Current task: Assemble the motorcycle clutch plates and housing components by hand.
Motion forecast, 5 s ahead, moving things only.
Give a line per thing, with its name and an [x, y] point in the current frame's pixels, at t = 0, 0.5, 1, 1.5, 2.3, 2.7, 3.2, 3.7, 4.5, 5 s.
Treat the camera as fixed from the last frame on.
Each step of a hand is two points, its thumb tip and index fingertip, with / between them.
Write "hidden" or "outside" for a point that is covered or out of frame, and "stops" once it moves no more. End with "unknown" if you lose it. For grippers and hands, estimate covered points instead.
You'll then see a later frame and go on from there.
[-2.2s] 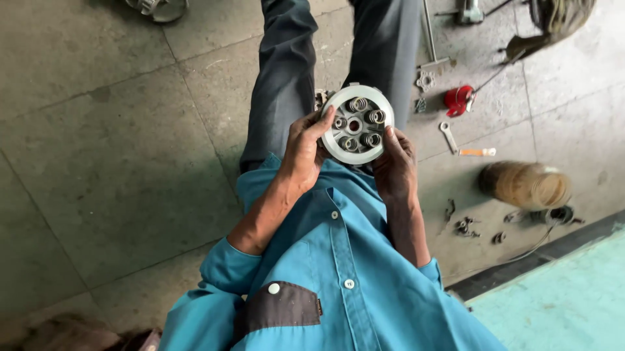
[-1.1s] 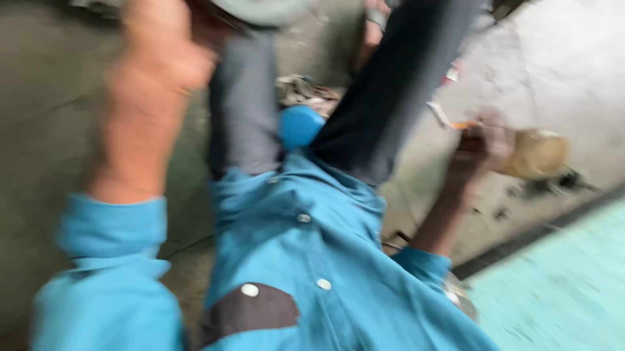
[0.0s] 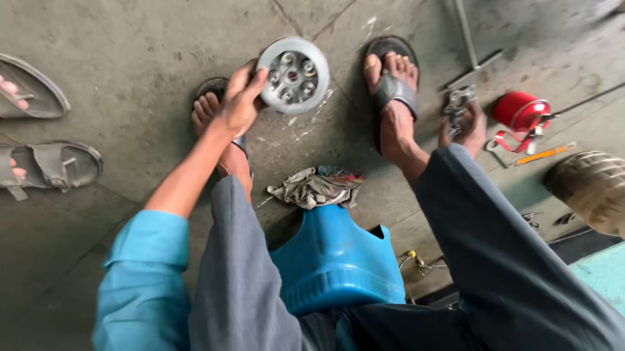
round clutch assembly with springs: [292, 75] [298, 81] [302, 91] [304, 94] [297, 91] stops
star-shaped clutch lifter plate: [459, 100] [462, 110] [471, 153] [372, 204] [345, 153] [303, 145] [297, 145] [285, 129] [244, 132] [288, 139]
bunch of steel bolts: [455, 128] [455, 128] [455, 128] [455, 128] [455, 128] [455, 128] [441, 133] [480, 146] [427, 166] hidden
left hand: [263, 70]/[275, 60] [274, 75]/[282, 65] [284, 83]/[281, 75] [284, 94]/[279, 98] [319, 122]/[318, 98] [299, 133]/[303, 118] [299, 119]/[299, 102] [284, 99]/[275, 89] [251, 116]/[241, 106] [278, 136]/[274, 136]
right hand: [413, 137]/[436, 123] [442, 113]/[473, 89] [379, 71]/[398, 54] [379, 198]/[363, 182] [350, 143]/[352, 138] [364, 62]/[373, 59] [365, 64]/[371, 70] [376, 70]/[379, 82] [441, 157]/[446, 155] unknown

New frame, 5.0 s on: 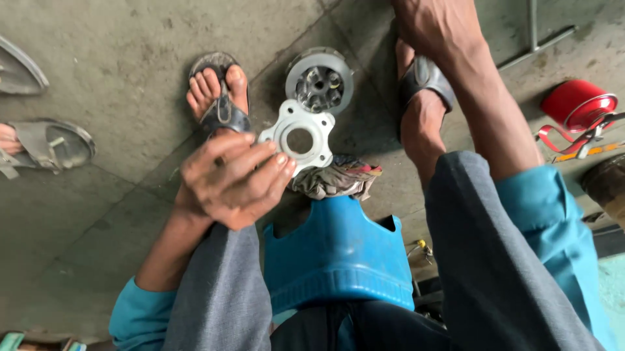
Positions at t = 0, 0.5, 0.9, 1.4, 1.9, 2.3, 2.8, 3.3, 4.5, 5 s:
star-shaped clutch lifter plate: [299, 139] [299, 114] [309, 110] [321, 132] [316, 127] [314, 133] [328, 132] [330, 130] [299, 104] [303, 106]
steel bolt with washer: hidden hidden [389, 58] [320, 127] [309, 131] [301, 148] [316, 140] [313, 135] [276, 109] [285, 111]
left hand: [289, 166]/[286, 167] [287, 104]/[280, 101] [289, 103]/[284, 99] [304, 127]/[306, 114] [301, 135]/[305, 118] [298, 143]/[304, 129] [304, 137]/[307, 122] [302, 139]/[302, 128] [284, 117]/[277, 100] [292, 121]/[284, 99]

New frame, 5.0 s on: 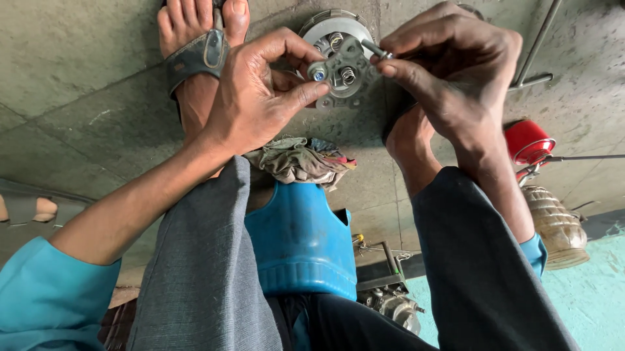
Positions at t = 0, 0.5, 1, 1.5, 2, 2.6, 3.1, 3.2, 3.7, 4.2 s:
star-shaped clutch lifter plate: [342, 73] [343, 63] [377, 54] [388, 54] [380, 50] [348, 13] [343, 17] [342, 15] [359, 29] [372, 32]
steel bolt with washer: [318, 74] [324, 69] [344, 57] [357, 58] [360, 65] [314, 17] [309, 24] [309, 22] [328, 43] [339, 55]
steel bolt with washer: [377, 51] [368, 53] [386, 23] [399, 27] [398, 34] hidden hidden hidden outside [367, 9]
steel bolt with washer: hidden hidden hidden hidden hidden hidden hidden outside [354, 79] [352, 76]
left hand: [324, 87]/[322, 59] [330, 82]/[324, 57] [357, 71]/[347, 46] [363, 70]/[352, 51] [363, 72]/[356, 50] [327, 36]/[311, 20] [323, 39]/[306, 18] [323, 38]/[306, 20] [339, 57]/[320, 40] [347, 67]/[328, 48]
right hand: [383, 70]/[395, 52] [376, 71]/[389, 55] [420, 55]/[448, 6] [399, 56]/[434, 9] [386, 55]/outside unknown

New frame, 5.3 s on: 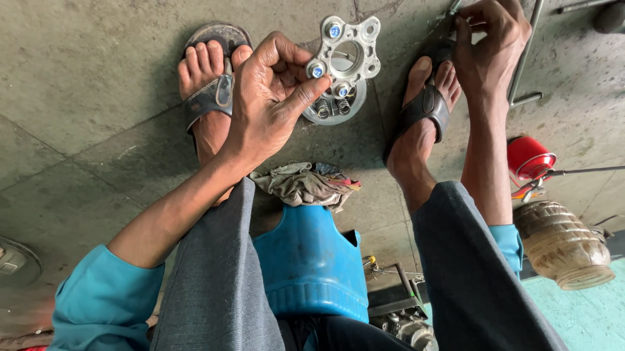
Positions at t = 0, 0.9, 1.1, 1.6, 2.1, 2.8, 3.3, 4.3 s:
star-shaped clutch lifter plate: [345, 56] [359, 68] [363, 71] [344, 60] [351, 69] [357, 82] [354, 71] [342, 123]
steel bolt with washer: [316, 70] [330, 79] [334, 83] [318, 71] [326, 78] [334, 90] [329, 80] [320, 123]
steel bolt with washer: [334, 30] [352, 42] [359, 46] [335, 32] [348, 43] [359, 60] [354, 46] [348, 114]
steel bolt with washer: [343, 92] [352, 102] [355, 105] [341, 93] [346, 103] [348, 112] [344, 104] [323, 135]
steel bolt with washer: [455, 8] [390, 88] [388, 88] [370, 73] [375, 87] [376, 99] [373, 88] [344, 136]
steel bolt with washer: hidden [454, 11] [454, 11] [453, 11] [425, 54] [392, 73] [381, 54] [358, 118]
left hand: [325, 83]/[309, 70] [336, 91]/[322, 75] [340, 94]/[325, 78] [326, 83]/[311, 71] [332, 91]/[318, 74] [339, 99]/[326, 86] [334, 92]/[320, 77] [324, 132]/[319, 117]
right hand: [467, 23]/[465, 18] [386, 97]/[404, 89] [379, 99]/[400, 89] [461, 22]/[463, 3] [436, 65]/[442, 55] [399, 82]/[405, 71] [476, 68]/[488, 48] [361, 134]/[370, 108]

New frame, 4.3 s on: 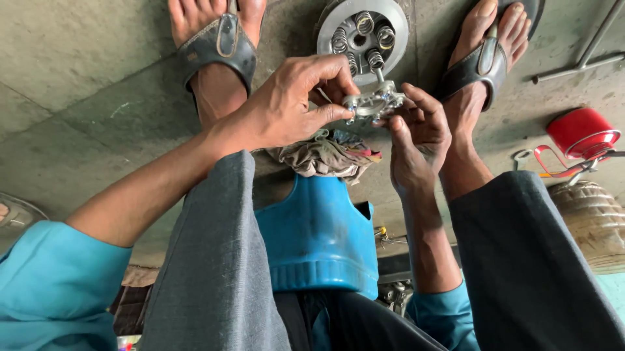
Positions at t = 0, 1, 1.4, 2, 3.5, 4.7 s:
star-shaped clutch lifter plate: [374, 103] [372, 88] [372, 82] [371, 73] [364, 64] [364, 57]
steel bolt with washer: [350, 103] [346, 79] [346, 76] [345, 70] [338, 60] [340, 55]
steel bolt with washer: [384, 94] [376, 75] [376, 69] [377, 62] [368, 48] [368, 37]
steel bolt with washer: [352, 118] [351, 98] [352, 93] [350, 87] [344, 82] [346, 80]
steel bolt with washer: [377, 121] [383, 108] [382, 99] [377, 91] [371, 84] hidden
steel bolt with washer: [398, 100] [400, 94] [401, 84] [398, 76] [390, 65] [389, 53]
left hand: [352, 114]/[349, 96] [340, 82]/[337, 65] [338, 79]/[335, 64] [339, 77]/[333, 57] [335, 62]/[330, 51] [339, 59]/[331, 49]
right hand: [396, 118]/[409, 86] [393, 105]/[405, 84] [394, 94]/[405, 71] [394, 87]/[405, 63] [390, 74]/[397, 52] [395, 61]/[401, 47]

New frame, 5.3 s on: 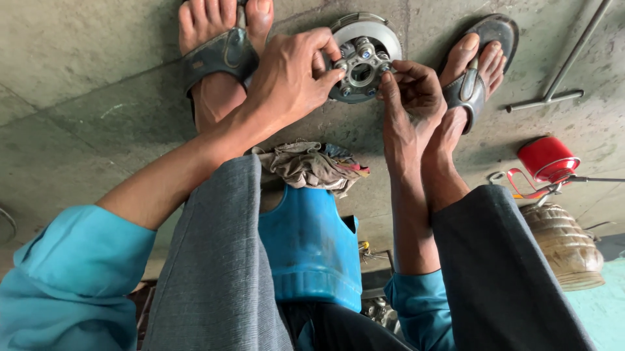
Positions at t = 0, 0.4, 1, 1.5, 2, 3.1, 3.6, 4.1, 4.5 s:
star-shaped clutch lifter plate: [361, 71] [360, 79] [354, 78] [356, 82] [358, 82] [356, 83] [357, 85] stops
left hand: [343, 72]/[335, 59] [336, 81]/[338, 58] [332, 67]/[334, 74] [331, 68]/[327, 76] [331, 65]/[338, 70] [341, 69]/[334, 81] [337, 72]/[340, 80] [334, 68]/[343, 74] [329, 82]/[350, 68]
right hand: [385, 77]/[394, 67] [377, 123]/[385, 115] [334, 93]/[333, 82] [340, 98]/[336, 90] [335, 99]/[331, 88] [333, 100]/[331, 90] [337, 99]/[333, 89] [340, 94]/[346, 96] [356, 100]/[372, 100]

